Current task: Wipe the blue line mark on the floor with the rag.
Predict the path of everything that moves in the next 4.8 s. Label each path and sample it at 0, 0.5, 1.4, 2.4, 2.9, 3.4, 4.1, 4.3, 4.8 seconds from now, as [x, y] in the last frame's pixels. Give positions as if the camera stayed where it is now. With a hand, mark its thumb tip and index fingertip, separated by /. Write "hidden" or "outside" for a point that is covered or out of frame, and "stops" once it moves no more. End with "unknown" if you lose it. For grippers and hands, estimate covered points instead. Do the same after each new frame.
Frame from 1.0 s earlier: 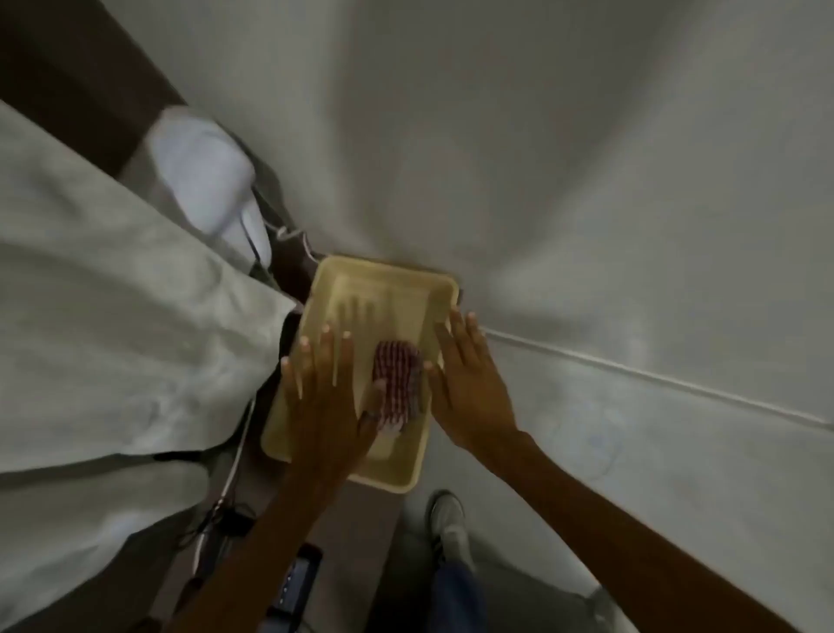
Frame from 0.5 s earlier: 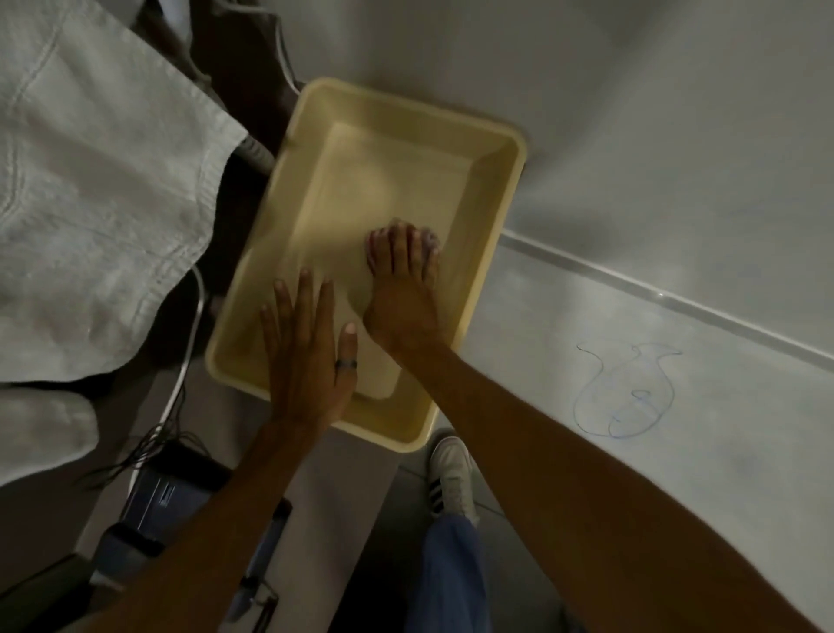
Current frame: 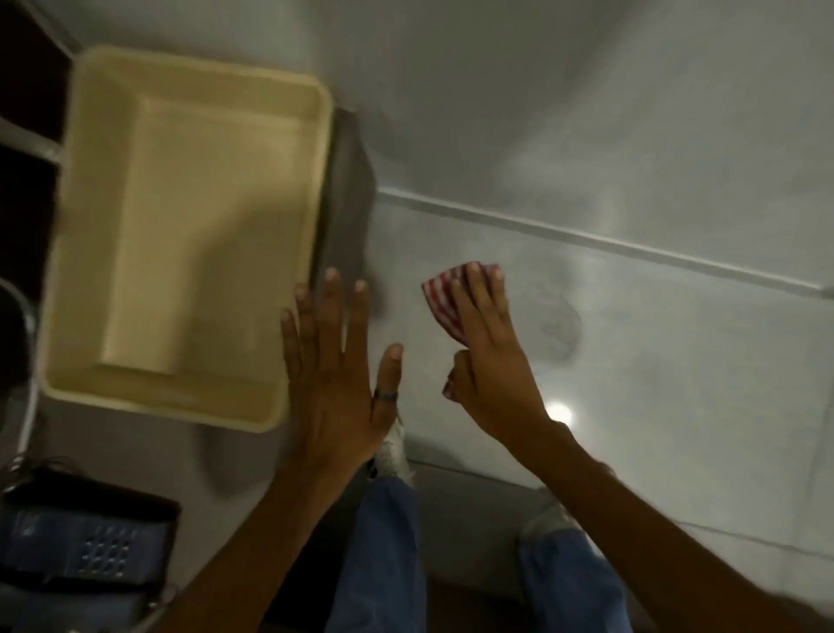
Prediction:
red and white checkered rag: [461, 303] [575, 385] [586, 318] [574, 292] [555, 365] [582, 286] [541, 327] [546, 287] [506, 372]
left hand: [393, 340]/[348, 281] [501, 386]/[489, 350] [474, 344]/[469, 317] stops
right hand: [459, 357]/[469, 275] [558, 406]/[577, 370] [566, 315]/[588, 294] [554, 292]/[574, 269] [535, 371]/[552, 347] [560, 284]/[584, 265] [519, 333]/[537, 309] [524, 288]/[544, 265] [488, 384]/[501, 359]

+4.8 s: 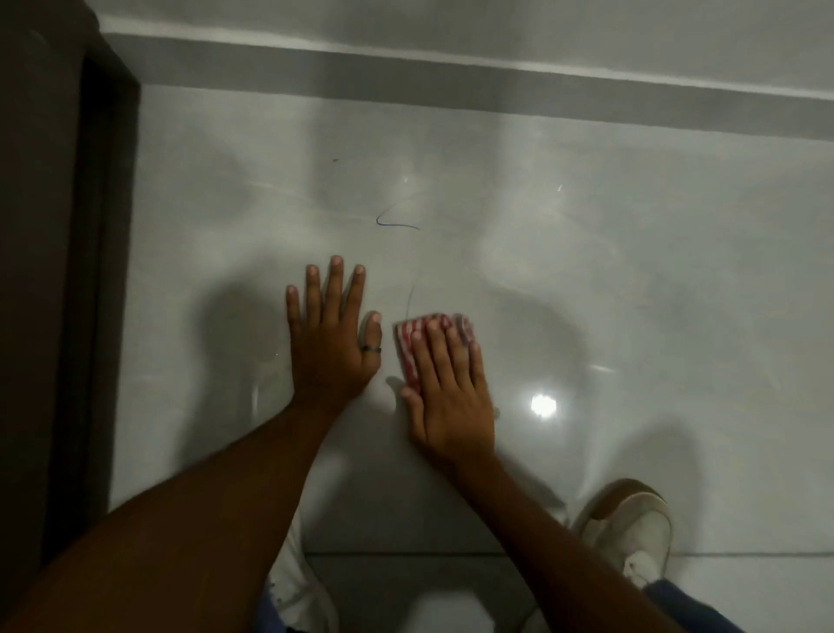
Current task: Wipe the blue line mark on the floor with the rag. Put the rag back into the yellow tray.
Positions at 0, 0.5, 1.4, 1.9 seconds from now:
red and white checkered rag: [435, 351] [395, 189] [507, 288] outside
right hand: [406, 379]/[425, 330] [380, 213]/[376, 170] [496, 327]/[501, 271] outside

